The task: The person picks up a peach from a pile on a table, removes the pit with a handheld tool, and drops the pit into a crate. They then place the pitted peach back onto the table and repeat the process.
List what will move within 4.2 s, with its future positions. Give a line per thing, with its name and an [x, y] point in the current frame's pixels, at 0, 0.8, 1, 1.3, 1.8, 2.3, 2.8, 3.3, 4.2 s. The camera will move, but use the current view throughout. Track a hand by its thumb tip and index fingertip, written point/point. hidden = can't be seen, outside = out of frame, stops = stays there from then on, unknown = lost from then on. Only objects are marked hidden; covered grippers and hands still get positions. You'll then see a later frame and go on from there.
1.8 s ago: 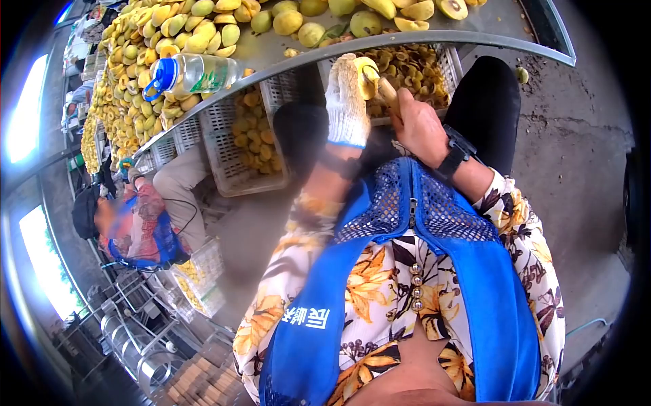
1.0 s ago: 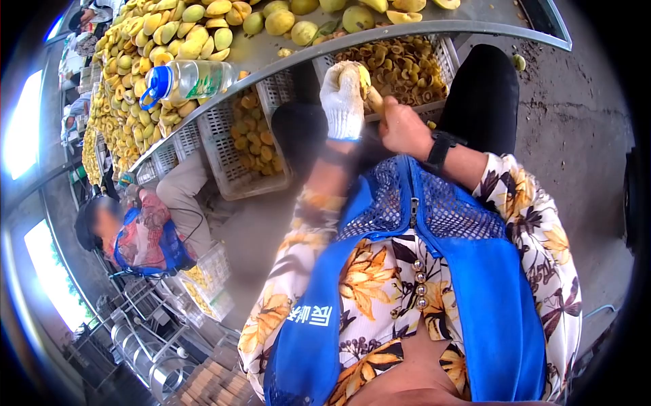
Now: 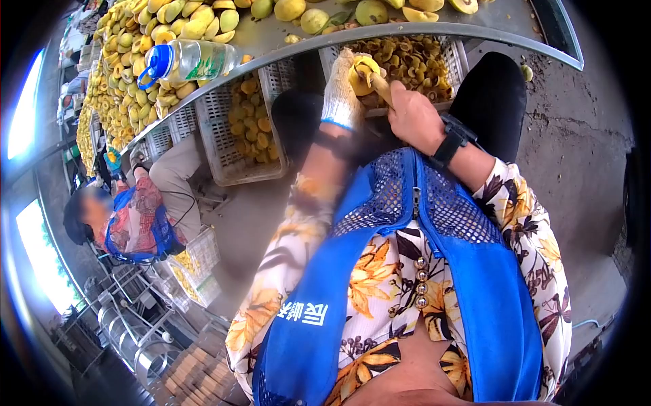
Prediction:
wooden-handled pitting tool: [381, 87] [380, 97] [380, 94] [374, 97] [368, 100] [364, 101] [384, 87] [402, 86] [373, 87]
left hand: [345, 54]/[367, 60] [360, 56]/[368, 60] [353, 55]/[366, 61] [349, 56]/[359, 59] [336, 50]/[356, 57] [335, 53]/[356, 59] [241, 66]/[234, 69] [317, 9]/[308, 10] [331, 47]/[352, 48]
right hand: [390, 107]/[396, 99] [377, 116]/[373, 104] [381, 115]/[385, 111] [370, 112]/[378, 107] [368, 125]/[366, 123] [363, 127]/[362, 122] [388, 103]/[397, 98] [397, 108]/[406, 100] [382, 107]/[388, 99]

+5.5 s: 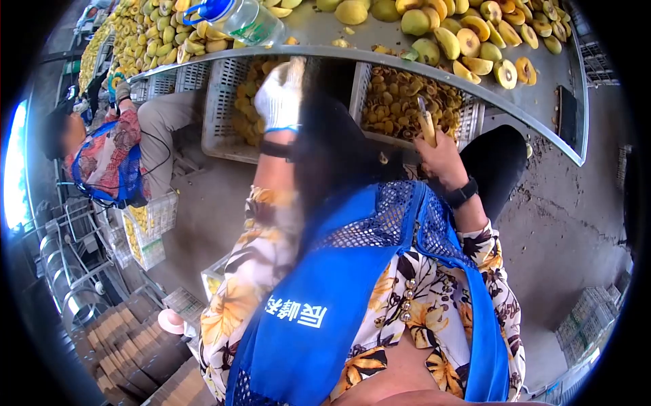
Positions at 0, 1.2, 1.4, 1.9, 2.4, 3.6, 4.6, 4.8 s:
wooden-handled pitting tool: [427, 125] [403, 113] [395, 123] [398, 120] [410, 112] [424, 98] [411, 114] [408, 114]
yellow peach half: hidden [382, 92] [377, 100] [396, 91] hidden hidden hidden hidden
yellow-green peach half: [415, 22] [415, 22] [415, 22] [415, 22] [415, 22] [410, 76] [413, 86] [410, 87]
left hand: [303, 61]/[304, 65] [380, 45]/[402, 79] [389, 55]/[401, 93] [390, 69]/[396, 75] [289, 53]/[287, 54] [400, 50]/[409, 55] [411, 66]/[410, 66] [400, 59]/[409, 71]
right hand: [417, 142]/[422, 148] [405, 131]/[413, 122] [400, 144]/[406, 135] [393, 138]/[392, 136] [402, 131]/[400, 132] [421, 117]/[434, 117] [405, 138]/[400, 133] [400, 141]/[396, 134]

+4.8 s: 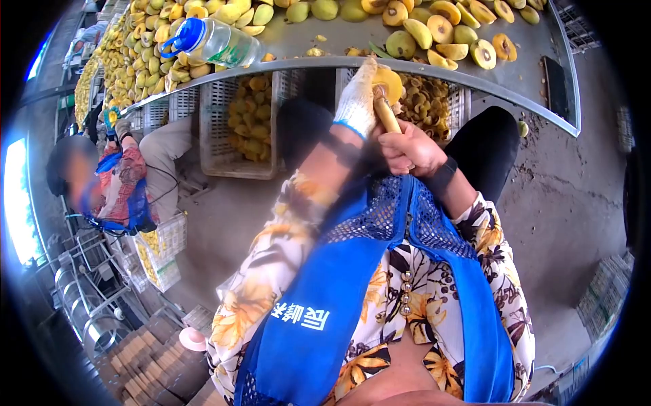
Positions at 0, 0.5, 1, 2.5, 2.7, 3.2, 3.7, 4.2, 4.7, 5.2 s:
wooden-handled pitting tool: [386, 114] [382, 116] [441, 76] [387, 119] [382, 120] [387, 126] [407, 116] [392, 93] [399, 93] [389, 97]
yellow peach half: [353, 10] [353, 10] [371, 27] [385, 91] [378, 90] hidden hidden hidden hidden hidden
greenish peach half with a leaf: [401, 44] [401, 44] [401, 44] [401, 44] [401, 44] [401, 44] [370, 35] [373, 68] [382, 67] [379, 74]
left hand: [371, 61]/[383, 71] [316, 10]/[300, 2] [375, 27]/[371, 14] [378, 63]/[389, 74] [360, 58]/[381, 73] [367, 43]/[355, 33] [381, 37]/[361, 29] [342, 48]/[372, 50] [354, 55]/[378, 49] [360, 61]/[376, 60]
right hand: [381, 141]/[376, 135] [378, 133]/[390, 135] [424, 89]/[437, 77] [382, 138]/[387, 130] [377, 145]/[374, 140] [388, 144]/[399, 136] [403, 134]/[412, 126] [393, 117]/[406, 109] [400, 116]/[410, 109] [396, 125]/[404, 116]

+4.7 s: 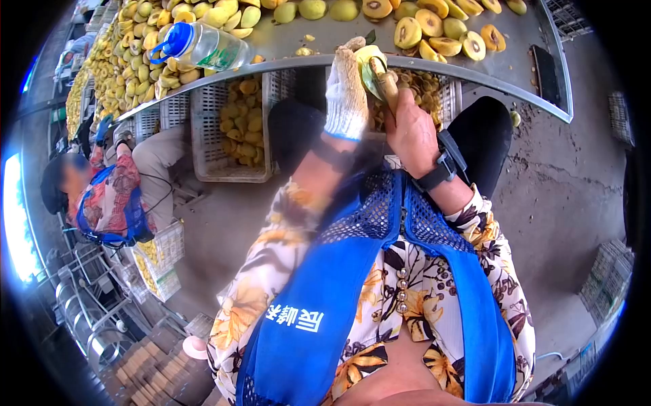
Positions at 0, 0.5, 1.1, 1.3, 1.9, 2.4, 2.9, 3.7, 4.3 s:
wooden-handled pitting tool: [388, 88] [378, 94] [381, 103] [377, 111] [386, 120] [380, 123] [402, 128] [431, 113] [422, 71]
greenish peach half with a leaf: [369, 64] [366, 71] [372, 79] [367, 81] [384, 89] [382, 97] [357, 69] hidden hidden
yellow peach half: [408, 32] [408, 32] [408, 32] [408, 32] [408, 32] [408, 32] [408, 32] [397, 54] [387, 74]
left hand: [340, 53]/[363, 45] [346, 59]/[363, 57] [356, 62]/[370, 62] [352, 62]/[364, 62] [381, 70]/[387, 73] [377, 79]/[392, 78] [332, 46]/[355, 51] [431, 41]/[411, 28] [373, 88]/[370, 47]
right hand: [390, 112]/[400, 104] [386, 121]/[393, 112] [386, 132]/[393, 121] [381, 133]/[385, 123] [379, 142]/[376, 143] [373, 146]/[372, 141] [390, 143]/[384, 136] [423, 127]/[433, 123] [403, 75]/[396, 79]

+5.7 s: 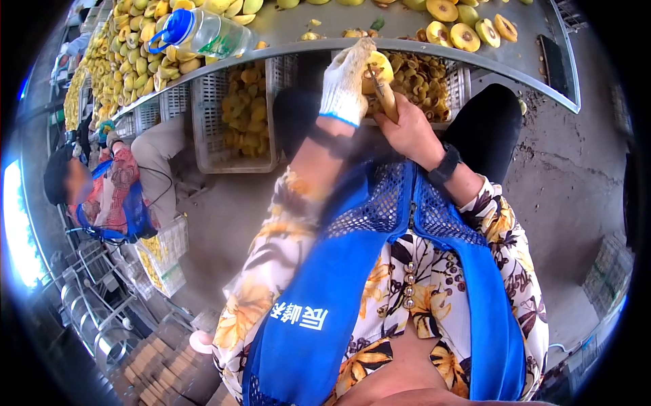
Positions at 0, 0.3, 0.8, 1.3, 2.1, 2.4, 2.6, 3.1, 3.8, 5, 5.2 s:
wooden-handled pitting tool: [386, 96] [387, 98] [386, 101] [406, 95] [445, 49] [411, 69] [410, 79] [409, 84] [399, 104] [483, 104] [497, 95]
yellow peach half: [376, 71] [385, 72] [390, 71] hidden hidden hidden hidden hidden hidden hidden hidden
yellow peach half: [438, 35] [438, 35] [438, 35] [438, 35] [420, 44] [384, 55] [386, 52] [397, 57] [395, 72] hidden hidden
yellow peach half: [465, 38] [465, 38] [465, 38] [465, 38] [465, 38] [465, 38] [465, 38] [465, 38] [465, 38] [483, 38] [485, 38]
left hand: [364, 46]/[371, 49] [380, 52]/[381, 52] [379, 46]/[382, 44] [265, 23]/[246, 23] [411, 28]/[410, 21] [361, 34]/[379, 36] [359, 32]/[377, 30] [380, 38]/[389, 35] [387, 39]/[399, 52] [477, 45]/[466, 33] [479, 36]/[470, 19]
right hand: [379, 113]/[387, 106] [380, 120]/[378, 114] [378, 127]/[375, 120] [397, 113]/[401, 114] [426, 56]/[420, 51] [403, 83]/[414, 65] [407, 98]/[418, 87] [407, 106]/[420, 102] [393, 122]/[397, 115] [469, 109]/[473, 105] [478, 94]/[485, 93]

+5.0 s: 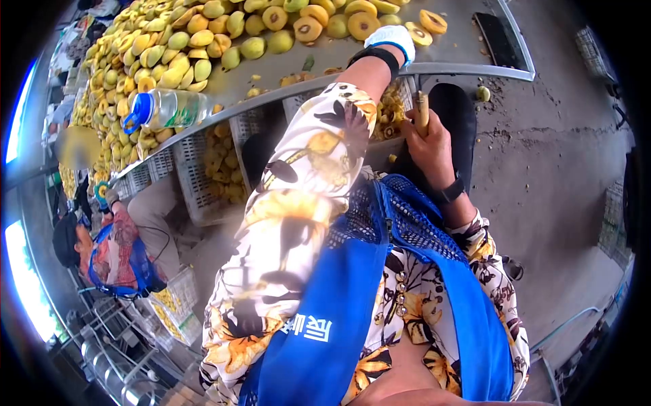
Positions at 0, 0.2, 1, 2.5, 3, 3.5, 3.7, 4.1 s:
wooden-handled pitting tool: [420, 112] [434, 97] [351, 114] [346, 129] [365, 96] [339, 122] [340, 124] [341, 138]
yellow peach half: [399, 46] [401, 46] [323, 96] [326, 110] [330, 101] [310, 113] [317, 112] [320, 122]
left hand: [410, 50]/[399, 41] [404, 43]/[393, 28] [297, 86]/[314, 79] [315, 89]/[328, 87] [303, 93]/[321, 79] [274, 95]/[305, 90] [286, 96]/[312, 91] [305, 81]/[336, 97]
right hand: [406, 121]/[411, 115] [411, 103]/[422, 99] [351, 134]/[364, 124] [352, 145]/[356, 133] [346, 103]/[346, 107] [339, 142]/[353, 136] [343, 144]/[355, 138] [343, 154]/[348, 144]

